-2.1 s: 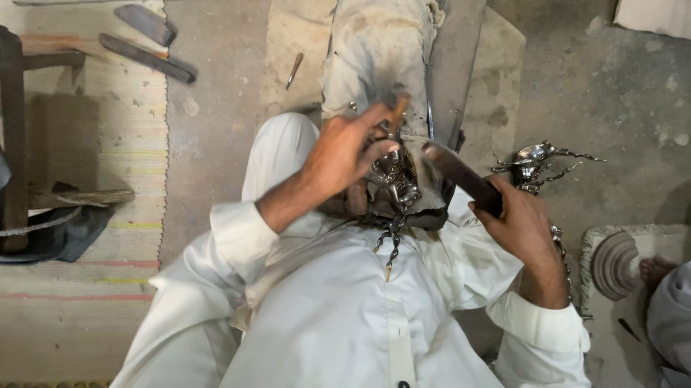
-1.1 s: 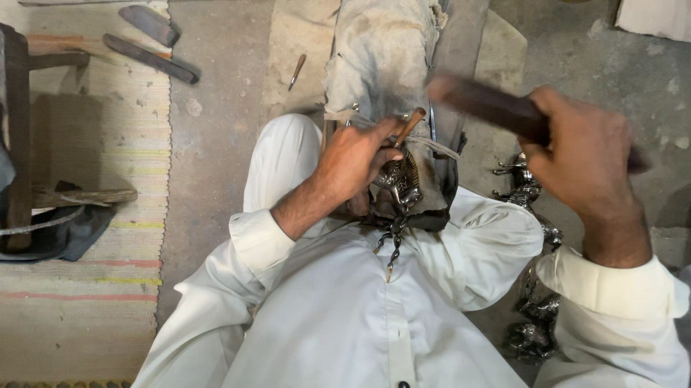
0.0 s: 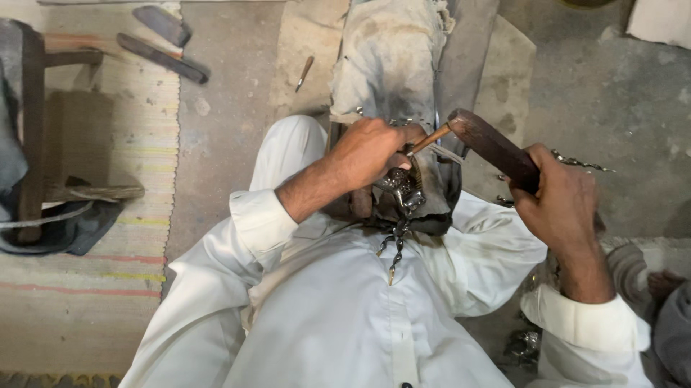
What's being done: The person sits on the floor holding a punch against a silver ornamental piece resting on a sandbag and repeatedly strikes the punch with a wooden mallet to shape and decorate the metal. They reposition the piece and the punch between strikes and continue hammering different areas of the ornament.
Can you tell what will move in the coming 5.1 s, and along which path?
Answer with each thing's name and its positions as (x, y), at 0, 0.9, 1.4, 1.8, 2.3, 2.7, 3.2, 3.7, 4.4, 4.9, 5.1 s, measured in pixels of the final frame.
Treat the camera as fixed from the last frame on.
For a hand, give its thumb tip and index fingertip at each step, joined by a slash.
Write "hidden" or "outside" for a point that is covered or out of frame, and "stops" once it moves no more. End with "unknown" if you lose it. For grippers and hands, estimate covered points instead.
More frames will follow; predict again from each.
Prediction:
wooden-handled metal punch: (428, 141) (400, 120) (382, 104) (383, 94) (429, 159) (430, 163) (384, 123) (374, 140) (401, 143) (417, 153) (413, 151)
dark wooden mallet stick: (507, 158) (488, 191) (442, 217) (443, 219) (473, 203) (494, 197) (488, 187) (483, 136) (555, 142) (521, 176) (592, 176)
left hand: (408, 164)/(416, 142) (399, 152)/(398, 129) (402, 125)/(393, 107) (399, 119)/(397, 97) (401, 170)/(419, 154) (403, 168)/(415, 155) (391, 148)/(381, 127) (387, 156)/(376, 138) (389, 158)/(389, 144) (392, 167)/(397, 153) (386, 161)/(396, 151)
right hand: (509, 180)/(520, 165) (469, 216)/(480, 195) (418, 224)/(423, 222) (421, 230)/(426, 220) (453, 218)/(467, 209) (493, 210)/(509, 191) (489, 203)/(498, 175) (491, 144)/(498, 118) (531, 159)/(562, 139) (527, 193)/(533, 166) (544, 185)/(580, 170)

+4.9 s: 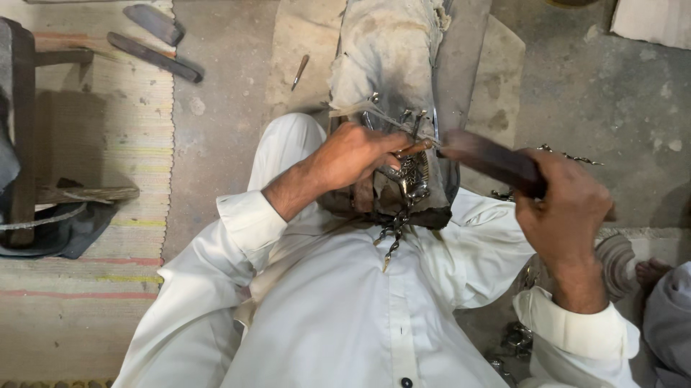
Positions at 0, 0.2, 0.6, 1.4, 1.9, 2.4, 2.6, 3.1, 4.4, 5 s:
wooden-handled metal punch: (415, 149) (411, 147) (425, 167) (429, 167) (404, 131) (378, 146) (397, 148) (422, 167) (426, 167) (375, 144)
dark wooden mallet stick: (516, 169) (584, 167) (502, 190) (524, 216) (480, 196) (494, 157) (520, 152) (536, 186) (492, 196) (529, 163)
left hand: (391, 163)/(395, 149) (384, 158)/(394, 147) (395, 164)/(412, 159) (406, 164)/(426, 158) (397, 154)/(399, 133) (383, 159)/(379, 142) (373, 166)/(398, 146) (396, 165)/(407, 158) (399, 158)/(420, 159) (382, 157)/(373, 140)
right hand: (522, 186)/(528, 159) (539, 177)/(573, 162) (514, 201)/(521, 176) (502, 204)/(529, 197) (485, 217)/(494, 199) (504, 161)/(503, 135) (520, 170)/(512, 140) (514, 185)/(538, 174) (505, 211)/(511, 193) (510, 152)/(541, 133)

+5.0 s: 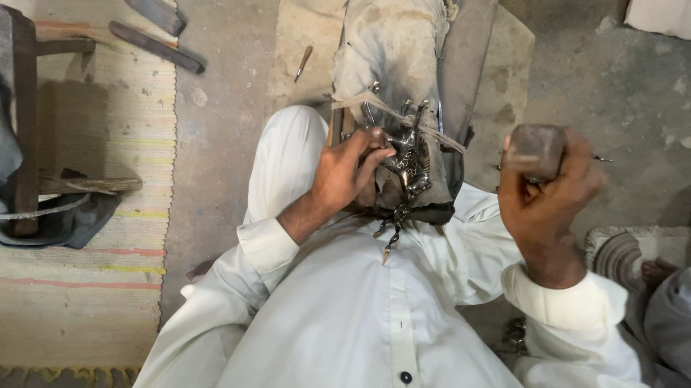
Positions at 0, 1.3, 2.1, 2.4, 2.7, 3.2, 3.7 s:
wooden-handled metal punch: (378, 138) (417, 109) (435, 155) (410, 137) (382, 134) (399, 135) (423, 147)
dark wooden mallet stick: (536, 158) (521, 179) (503, 183) (522, 162) (503, 148) (530, 126) (539, 162)
left hand: (385, 151)/(377, 134) (413, 145)/(416, 118) (404, 152)/(429, 146) (403, 154)/(411, 132) (392, 153)/(384, 130) (399, 153)/(397, 134) (395, 158)/(416, 140)
right hand: (515, 147)/(548, 128) (499, 199)/(517, 183) (512, 193)/(523, 176) (520, 176)/(538, 157) (508, 161)/(514, 140) (519, 142)/(512, 109) (537, 170)/(538, 150)

